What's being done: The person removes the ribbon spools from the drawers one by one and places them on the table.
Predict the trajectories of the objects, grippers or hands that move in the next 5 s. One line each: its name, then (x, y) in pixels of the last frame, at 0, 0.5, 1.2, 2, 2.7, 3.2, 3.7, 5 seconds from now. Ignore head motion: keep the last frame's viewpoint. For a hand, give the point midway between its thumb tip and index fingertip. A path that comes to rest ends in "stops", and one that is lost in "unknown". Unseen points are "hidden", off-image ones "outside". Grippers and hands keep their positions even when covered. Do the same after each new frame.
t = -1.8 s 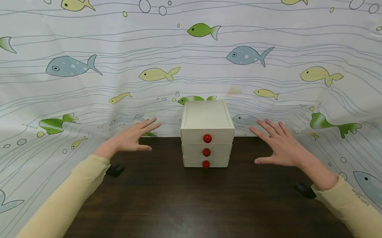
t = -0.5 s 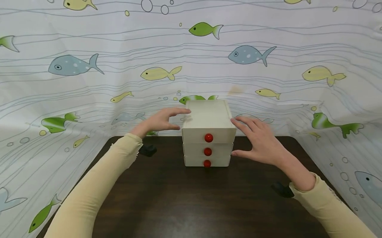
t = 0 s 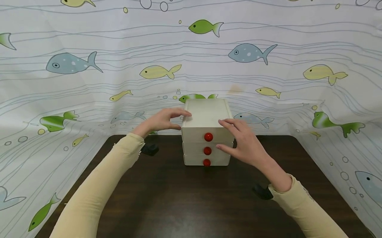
cream top drawer with red knob: (208, 135) (208, 135) (208, 135) (209, 135) (208, 135) (208, 137) (208, 138) (209, 146)
right hand: (216, 135) (209, 137) (205, 138) (204, 137) (204, 138) (205, 141) (204, 141) (204, 151)

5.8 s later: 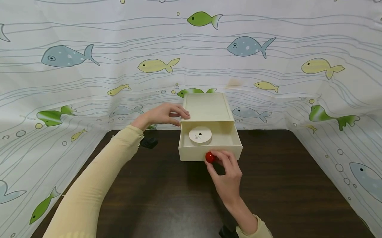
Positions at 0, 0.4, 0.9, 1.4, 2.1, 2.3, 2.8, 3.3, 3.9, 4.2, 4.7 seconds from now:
cream top drawer with red knob: (210, 151) (211, 156) (210, 159) (211, 161) stops
right hand: (205, 159) (206, 165) (207, 169) (207, 172) (212, 167) (215, 165) (223, 154) (211, 134) (194, 133) (192, 139) (192, 147)

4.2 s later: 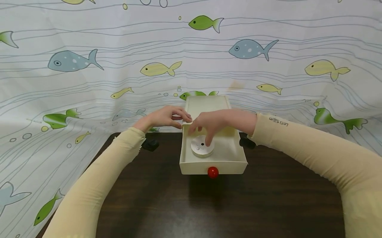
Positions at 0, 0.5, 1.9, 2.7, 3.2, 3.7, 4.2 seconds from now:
white ribbon spool: (202, 145) (202, 145) (206, 140) (234, 109) (260, 106) (264, 124) (262, 136)
right hand: (194, 141) (194, 150) (198, 147) (225, 114) (251, 110) (257, 127) (255, 138)

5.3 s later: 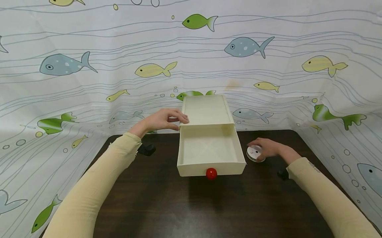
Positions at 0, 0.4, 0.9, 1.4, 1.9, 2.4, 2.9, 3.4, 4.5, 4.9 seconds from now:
cream top drawer with red knob: (211, 167) (211, 167) (211, 167) (211, 167) (211, 167) (211, 166) (210, 160) (208, 150) (207, 133) (206, 132)
right hand: (250, 154) (250, 145) (243, 141) (217, 179) (212, 180) (210, 179) (209, 171) (208, 160) (205, 138) (204, 137)

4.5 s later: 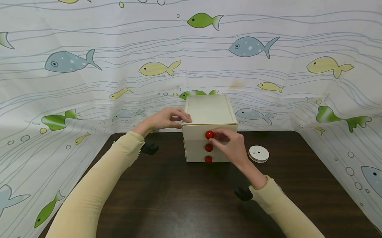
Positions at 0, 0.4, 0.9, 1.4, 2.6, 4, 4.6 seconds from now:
cream middle drawer with red knob: (208, 146) (208, 146) (208, 146) (208, 146) (209, 147) (210, 164) (212, 176)
right hand: (208, 137) (207, 136) (209, 138) (207, 147) (203, 150) (206, 172) (208, 186)

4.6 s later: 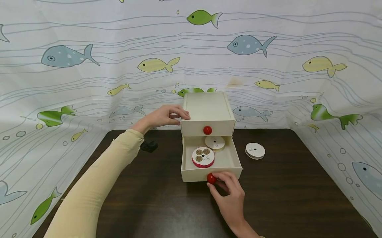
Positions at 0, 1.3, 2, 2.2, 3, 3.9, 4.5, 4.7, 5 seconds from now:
cream middle drawer with red knob: (211, 172) (209, 183) stops
right hand: (207, 181) (207, 194) (211, 179) (207, 173) (196, 160) (196, 172) (192, 170) stops

